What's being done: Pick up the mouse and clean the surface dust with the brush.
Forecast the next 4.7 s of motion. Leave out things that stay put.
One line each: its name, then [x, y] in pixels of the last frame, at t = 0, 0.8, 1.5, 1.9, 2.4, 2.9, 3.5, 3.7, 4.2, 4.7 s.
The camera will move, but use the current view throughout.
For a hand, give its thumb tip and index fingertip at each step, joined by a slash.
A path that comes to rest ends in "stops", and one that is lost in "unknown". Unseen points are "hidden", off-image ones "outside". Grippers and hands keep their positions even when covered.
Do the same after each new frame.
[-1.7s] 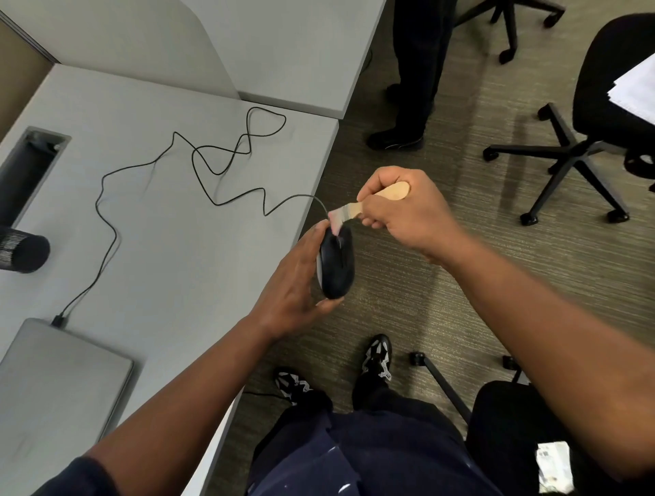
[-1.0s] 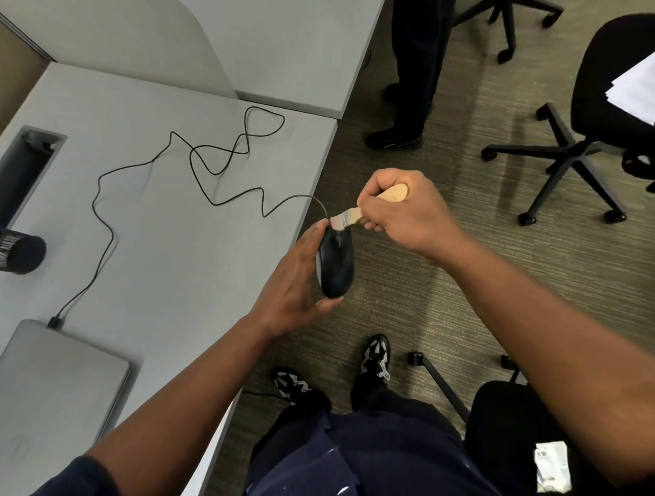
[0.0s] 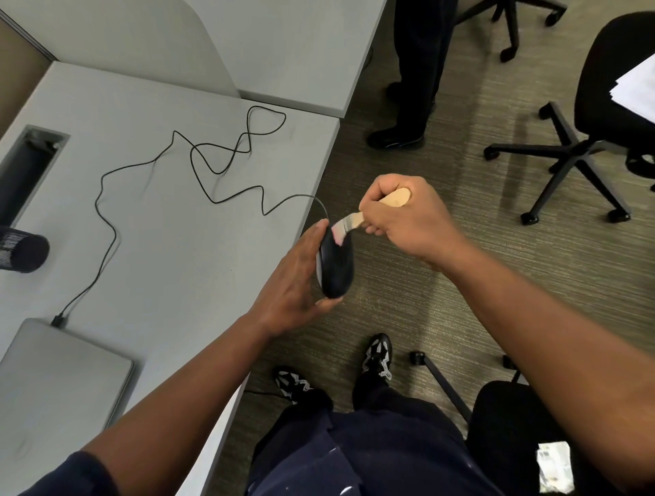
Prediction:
black wired computer mouse: [336, 264] [339, 264] [332, 259] [334, 257] [326, 242] [325, 244] [328, 247] [323, 241] [312, 234] [313, 239]
small wooden-handled brush: [372, 212] [371, 214] [377, 224] [368, 209] [383, 223] [381, 243] [392, 187] [375, 212] [391, 219] [386, 242]
left hand: [340, 300]/[324, 223] [342, 299]/[322, 218] [339, 296]/[325, 219] [340, 297]/[316, 220] [340, 282]/[295, 194] [341, 287]/[293, 193] [345, 293]/[291, 196] [343, 285]/[279, 193] [337, 279]/[267, 194] [336, 284]/[269, 199]
right hand: [366, 211]/[362, 214] [363, 219]/[361, 224] [372, 224]/[371, 231] [363, 212]/[360, 215] [375, 211]/[374, 228] [359, 231]/[340, 231] [388, 163]/[375, 183] [361, 216]/[357, 210] [378, 222]/[372, 219] [386, 247]/[376, 244]

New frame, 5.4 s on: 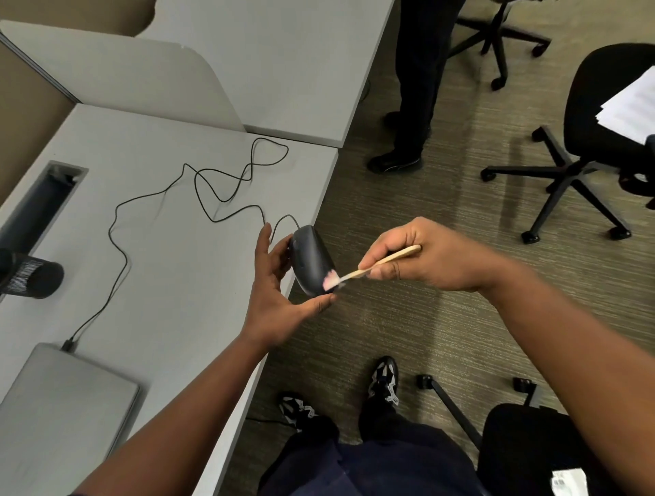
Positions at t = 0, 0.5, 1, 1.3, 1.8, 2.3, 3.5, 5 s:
black wired computer mouse: [312, 261] [313, 256] [315, 258] [312, 260] [309, 258] [312, 263] [319, 273] [315, 268]
small wooden-handled brush: [372, 267] [370, 257] [377, 244] [378, 275] [371, 267] [383, 258] [368, 236] [384, 278]
left hand: [337, 302]/[277, 224] [335, 300]/[278, 224] [338, 300]/[283, 225] [336, 302]/[282, 228] [334, 302]/[281, 228] [335, 304]/[286, 232] [342, 317]/[306, 241] [337, 315]/[304, 239]
right hand: [374, 279]/[364, 275] [373, 262]/[362, 256] [378, 258]/[368, 246] [383, 284]/[372, 277] [376, 270]/[364, 264] [383, 264]/[375, 258] [368, 246]/[358, 232] [379, 274]/[368, 277]

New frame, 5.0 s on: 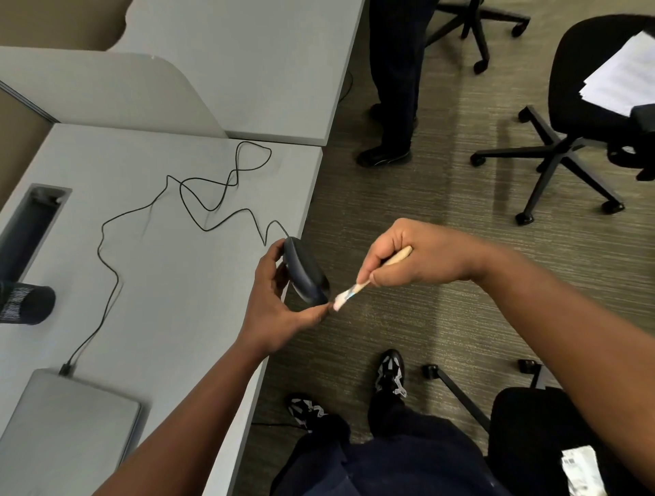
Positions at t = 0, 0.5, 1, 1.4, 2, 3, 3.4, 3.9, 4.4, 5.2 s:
black wired computer mouse: [306, 271] [308, 274] [312, 276] [312, 278] [307, 274] [307, 273] [305, 267] [298, 265] [305, 272] [291, 256]
small wooden-handled brush: [374, 276] [363, 267] [354, 259] [348, 234] [364, 242] [359, 266] [375, 265] [365, 258] [358, 225] [348, 257]
left hand: [332, 316]/[292, 242] [335, 320]/[294, 242] [335, 320]/[300, 245] [336, 322]/[299, 245] [334, 320]/[295, 244] [334, 315]/[294, 243] [331, 307]/[292, 240] [322, 301]/[292, 246] [313, 308]/[310, 255] [308, 284]/[303, 245]
right hand: [369, 273]/[358, 277] [365, 270]/[353, 275] [360, 267]/[345, 269] [349, 245]/[339, 239] [362, 251]/[352, 246] [364, 274]/[350, 271] [378, 272]/[362, 267] [370, 270]/[354, 256] [360, 229]/[354, 222] [356, 255]/[347, 249]

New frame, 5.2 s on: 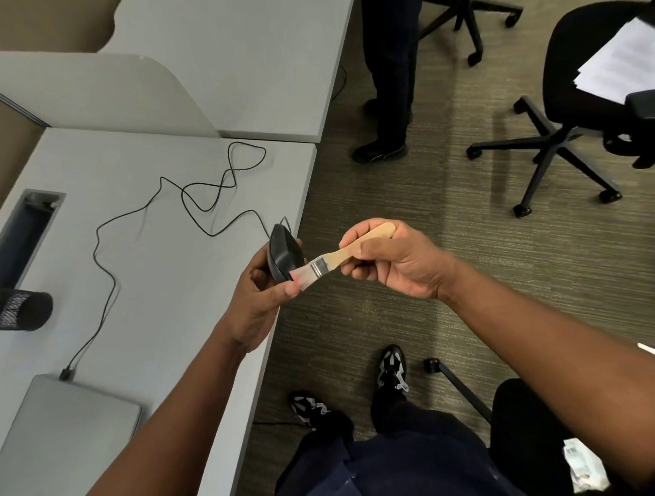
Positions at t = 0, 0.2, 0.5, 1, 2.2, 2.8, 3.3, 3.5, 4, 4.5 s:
black wired computer mouse: [286, 254] [284, 255] [285, 253] [284, 251] [316, 270] [312, 277] [314, 279] [316, 281] [315, 282] [308, 282]
small wooden-handled brush: [343, 254] [349, 252] [337, 249] [349, 252] [352, 228] [341, 261] [354, 215] [349, 225] [367, 226] [339, 261]
left hand: [304, 282]/[299, 243] [299, 282]/[296, 240] [305, 282]/[299, 245] [302, 279]/[295, 241] [335, 315]/[296, 226] [329, 320]/[265, 224] [331, 326]/[277, 228] [333, 327]/[282, 228] [332, 330]/[282, 231] [332, 327]/[278, 229]
right hand: [351, 251]/[342, 246] [354, 251]/[347, 245] [346, 248]/[337, 242] [353, 257]/[343, 252] [357, 226]/[354, 223] [342, 260]/[336, 265] [358, 214]/[352, 212] [351, 223]/[348, 222] [366, 220]/[362, 219] [338, 254]/[338, 263]

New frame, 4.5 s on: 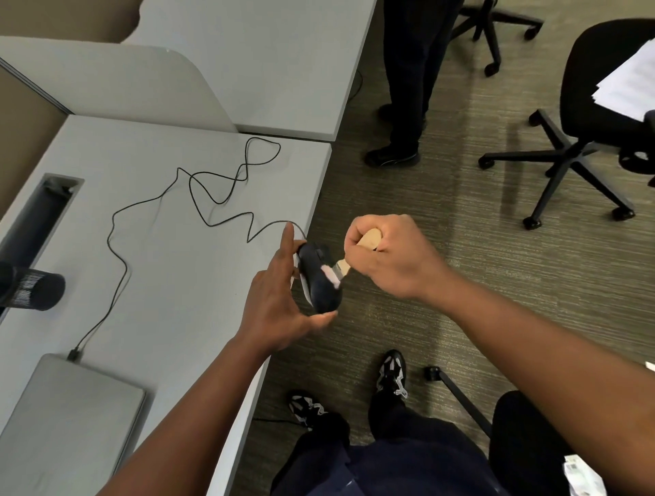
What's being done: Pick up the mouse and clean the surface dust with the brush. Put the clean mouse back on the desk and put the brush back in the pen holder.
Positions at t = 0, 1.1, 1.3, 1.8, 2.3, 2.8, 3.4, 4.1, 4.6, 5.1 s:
black wired computer mouse: [319, 277] [313, 276] [315, 273] [322, 273] [322, 273] [313, 264] [259, 261] [193, 258] [194, 243] [197, 244]
small wooden-handled brush: [352, 258] [351, 258] [346, 281] [380, 263] [369, 238] [347, 229] [284, 235] [213, 231] [209, 218] [208, 217]
left hand: [340, 324]/[292, 223] [334, 317]/[281, 223] [335, 313]/[282, 221] [343, 318]/[292, 223] [342, 321]/[295, 228] [340, 304]/[285, 228] [285, 297]/[236, 246] [182, 275]/[182, 249] [179, 261]/[181, 243] [181, 263]/[182, 245]
right hand: [351, 250]/[351, 259] [349, 260]/[346, 261] [350, 281]/[344, 282] [383, 267]/[376, 265] [367, 235]/[364, 234] [324, 270]/[331, 231] [262, 291]/[270, 245] [208, 279]/[202, 246] [208, 265]/[201, 234] [208, 265]/[200, 231]

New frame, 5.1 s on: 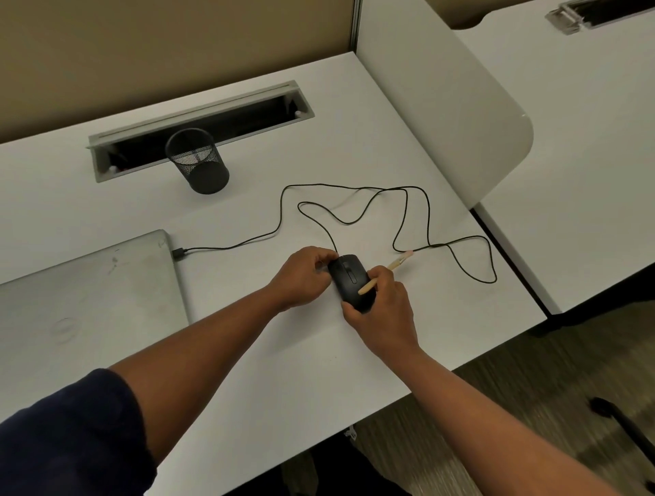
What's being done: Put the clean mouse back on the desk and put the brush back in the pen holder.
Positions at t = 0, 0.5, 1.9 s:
black wired computer mouse: [352, 281] [351, 281] [327, 297]
small wooden-handled brush: [386, 273] [386, 267] [188, 145]
left hand: [321, 275]/[334, 257] [314, 274]/[323, 249] [145, 235]/[156, 238]
right hand: [341, 307]/[366, 276] [347, 292]/[369, 271] [181, 141]/[194, 135]

